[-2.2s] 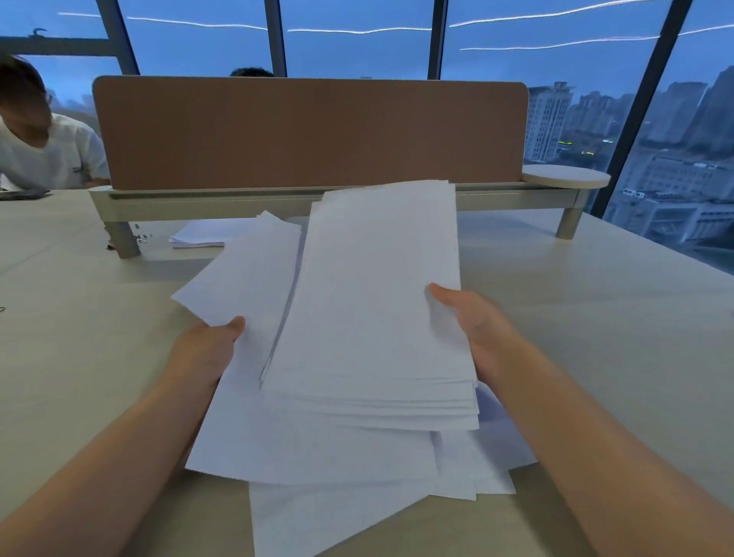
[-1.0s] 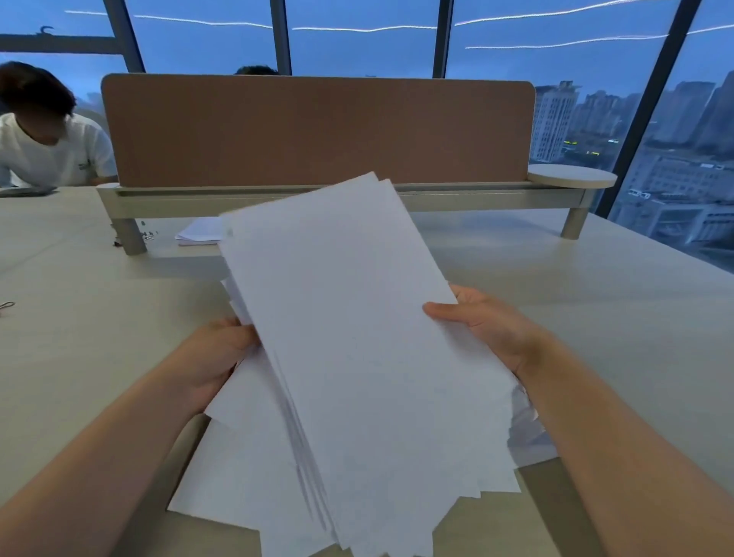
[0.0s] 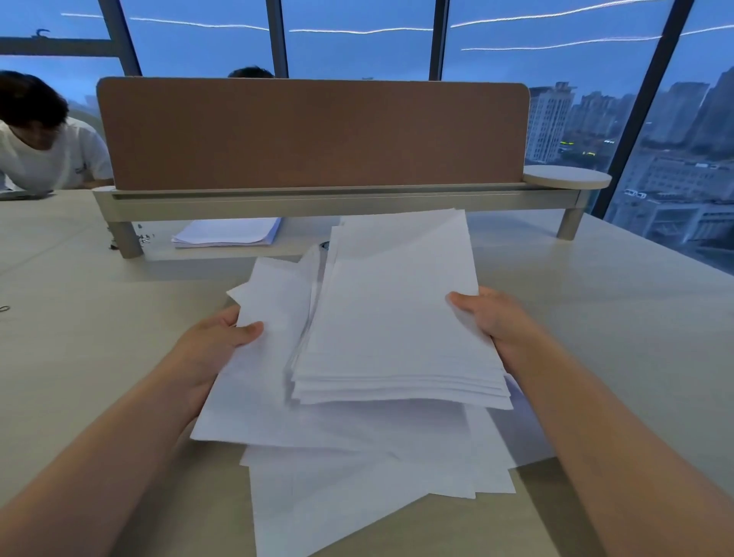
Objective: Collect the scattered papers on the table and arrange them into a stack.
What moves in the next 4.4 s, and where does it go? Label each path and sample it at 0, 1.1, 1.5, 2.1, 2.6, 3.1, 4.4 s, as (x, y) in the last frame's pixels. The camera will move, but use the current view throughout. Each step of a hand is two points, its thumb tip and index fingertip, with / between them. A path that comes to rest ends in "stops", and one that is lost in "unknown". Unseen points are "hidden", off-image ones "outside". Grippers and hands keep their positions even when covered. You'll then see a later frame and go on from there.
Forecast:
stack of white papers: (398, 304) (371, 339) (355, 363) (340, 373) (324, 341) (326, 371) (323, 367)
few white paper sheets: (264, 362) (255, 375) (246, 381) hidden hidden hidden hidden
single white paper sheet: hidden hidden hidden hidden (442, 333) (457, 358) (457, 381)
left hand: (264, 328)/(274, 318) (274, 324)/(289, 319) (271, 318)/(289, 320) (286, 332)/(300, 327) (263, 308)/(279, 302) (276, 323)/(286, 311) (280, 334)/(287, 322)
right hand: (447, 299)/(438, 297) (424, 318)/(414, 316) (409, 332)/(397, 325) (384, 328)/(371, 313) (427, 292)/(418, 301) (437, 283)/(432, 292) (421, 295)/(405, 304)

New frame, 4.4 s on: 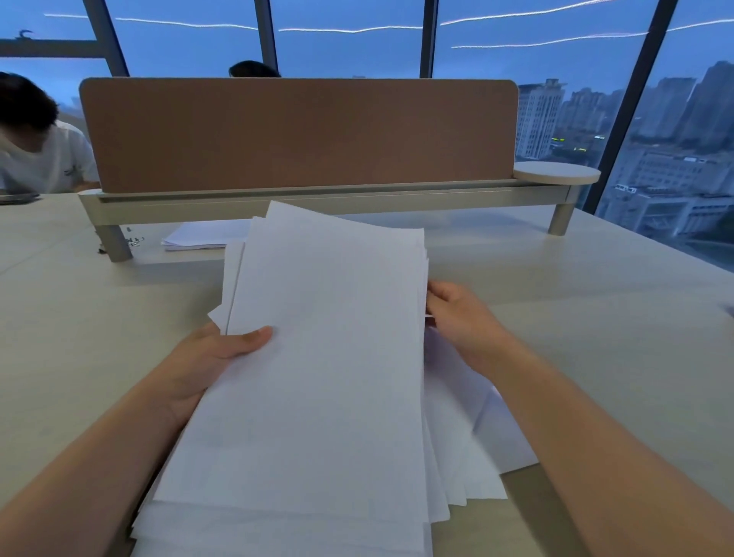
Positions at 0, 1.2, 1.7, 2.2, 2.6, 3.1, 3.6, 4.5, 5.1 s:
stack of white papers: (315, 368) (313, 388) (312, 386) (279, 400) (305, 405) (320, 390) (315, 366) (314, 341) (277, 313)
single white paper sheet: (450, 379) (436, 317) (453, 251) (381, 345) (367, 366) (322, 367) hidden hidden hidden
left hand: (271, 336)/(278, 324) (272, 342)/(286, 342) (268, 349)/(274, 335) (266, 342)/(272, 333) (266, 330)/(274, 330) (275, 345)/(280, 328) (266, 334)/(270, 299) (238, 294)/(264, 297) unknown
right hand: (413, 293)/(397, 303) (430, 251)/(415, 253) (495, 222)/(463, 217) (424, 395)/(407, 386) (417, 366)/(407, 363) (373, 342)/(376, 310) (398, 274)/(393, 275) (376, 319)/(368, 301) (421, 267)/(405, 300)

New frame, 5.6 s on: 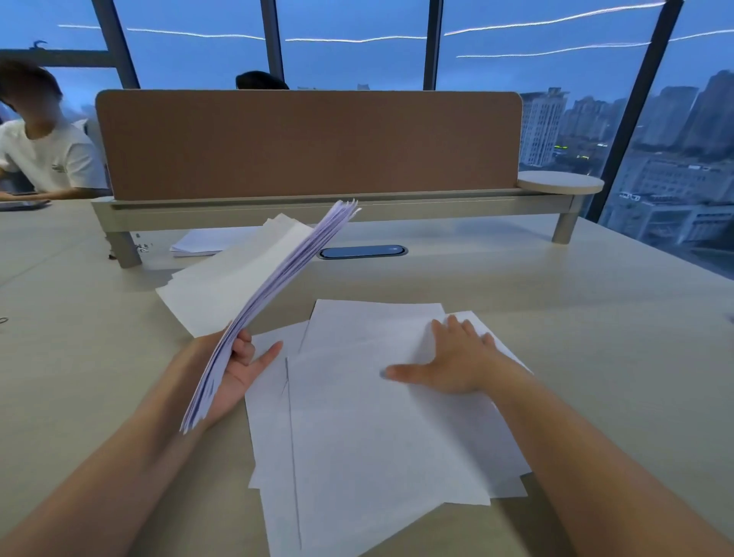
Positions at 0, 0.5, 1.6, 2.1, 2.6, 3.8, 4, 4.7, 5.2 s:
loose white paper sheets: (373, 419) (364, 432) (355, 430) (354, 431) (357, 422) (370, 417) (364, 416) (357, 370) (351, 367)
left hand: (228, 345)/(236, 321) (255, 309)/(245, 320) (238, 327)/(252, 328) (246, 318)/(255, 322) (230, 313)/(238, 327) (232, 314)/(242, 326) (230, 312)/(239, 324) (236, 313)/(258, 330) (234, 314)/(262, 317)
right hand: (384, 368)/(435, 323) (378, 372)/(426, 316) (364, 326)/(400, 311) (324, 406)/(343, 332) (416, 305)/(447, 300) (465, 319)/(471, 320) (457, 323)/(456, 329) (458, 298)/(454, 307) (485, 294)/(477, 296)

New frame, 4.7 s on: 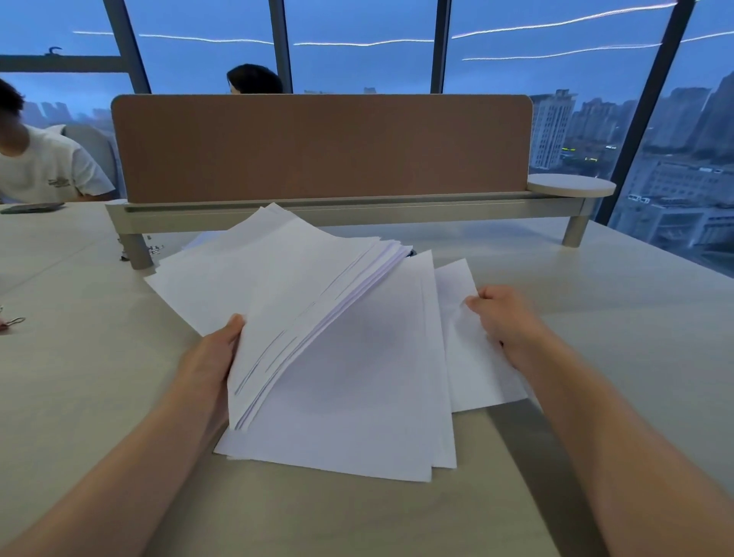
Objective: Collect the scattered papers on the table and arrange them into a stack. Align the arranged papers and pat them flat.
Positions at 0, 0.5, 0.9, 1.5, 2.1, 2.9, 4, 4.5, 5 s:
stack of white papers: (275, 293) (272, 293) (271, 294) (272, 296) (298, 309) (336, 322) (340, 282) (353, 275) (358, 279)
loose white paper sheets: (367, 373) (361, 370) (348, 371) (352, 385) (365, 396) hidden hidden hidden hidden
left hand: (247, 315)/(268, 332) (246, 316)/(273, 319) (244, 317)/(272, 318) (246, 315)/(271, 319) (261, 314)/(276, 322) (280, 287)/(231, 244) (229, 208)/(241, 215) (268, 251)/(266, 250) (261, 93)/outside
right hand: (468, 301)/(465, 311) (495, 297)/(488, 299) (434, 324)/(433, 327) (431, 387)/(427, 393) (413, 349)/(394, 345) (399, 296)/(393, 298) (449, 194)/(439, 199) (461, 243)/(453, 277) outside/(532, 59)

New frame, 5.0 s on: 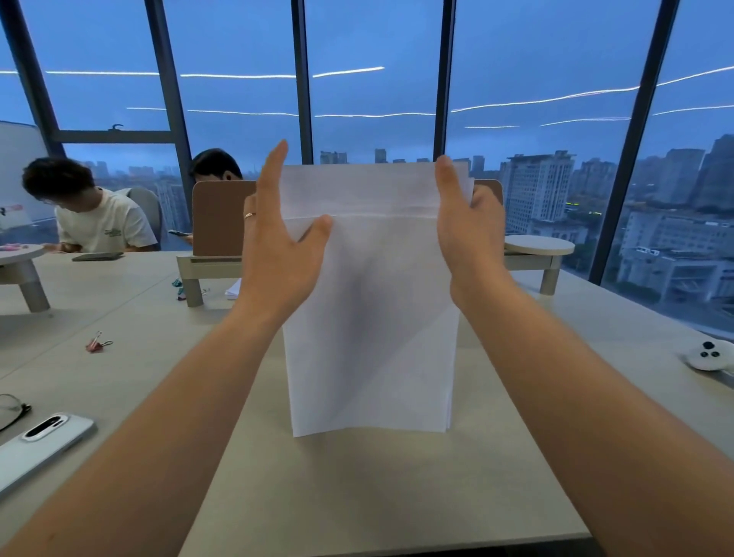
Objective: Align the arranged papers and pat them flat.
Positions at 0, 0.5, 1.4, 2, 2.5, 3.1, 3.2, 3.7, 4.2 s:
stack of white papers: (370, 304) (371, 304) (373, 307) (375, 305) (376, 311) (373, 328) (373, 328) (374, 335) (375, 337)
left hand: (326, 214)/(283, 143) (348, 211)/(322, 165) (341, 211)/(306, 181) (341, 276)/(332, 271) (346, 356)/(344, 344) (345, 376)/(349, 362) (345, 376)/(348, 361) (346, 389)/(350, 360) (349, 390)/(351, 361)
right hand: (445, 154)/(451, 204) (450, 130)/(450, 188) (421, 196)/(445, 218) (419, 274)/(429, 259) (417, 276)/(441, 251) (374, 245)/(398, 210) (375, 249)/(403, 207) (353, 258)/(367, 201) (328, 254)/(336, 205)

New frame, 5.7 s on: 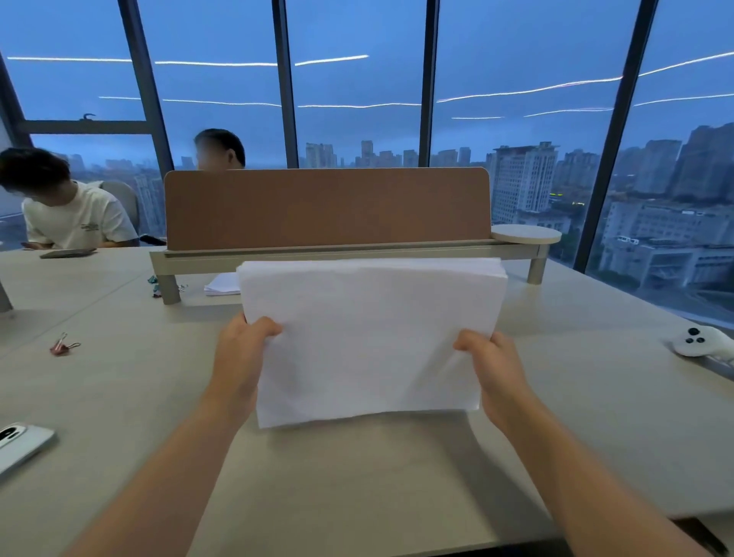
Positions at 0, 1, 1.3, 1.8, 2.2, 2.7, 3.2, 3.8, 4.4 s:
stack of white papers: (370, 341) (374, 348) (376, 348) (375, 351) (376, 350) (379, 353) (382, 328) (401, 301) (400, 278)
left hand: (278, 327)/(286, 315) (285, 340)/(289, 339) (287, 342)/(289, 335) (286, 345)/(292, 337) (284, 346)/(290, 337) (293, 333)/(302, 312) (364, 263)/(350, 240) (342, 246)/(336, 238) (329, 201)/(325, 197)
right hand: (456, 345)/(451, 339) (444, 331)/(441, 328) (462, 254)/(459, 272) (478, 260)/(485, 290) (450, 305)/(459, 300) (451, 396)/(447, 370) (456, 347)/(451, 336) (465, 274)/(455, 274) (475, 234)/(458, 237)

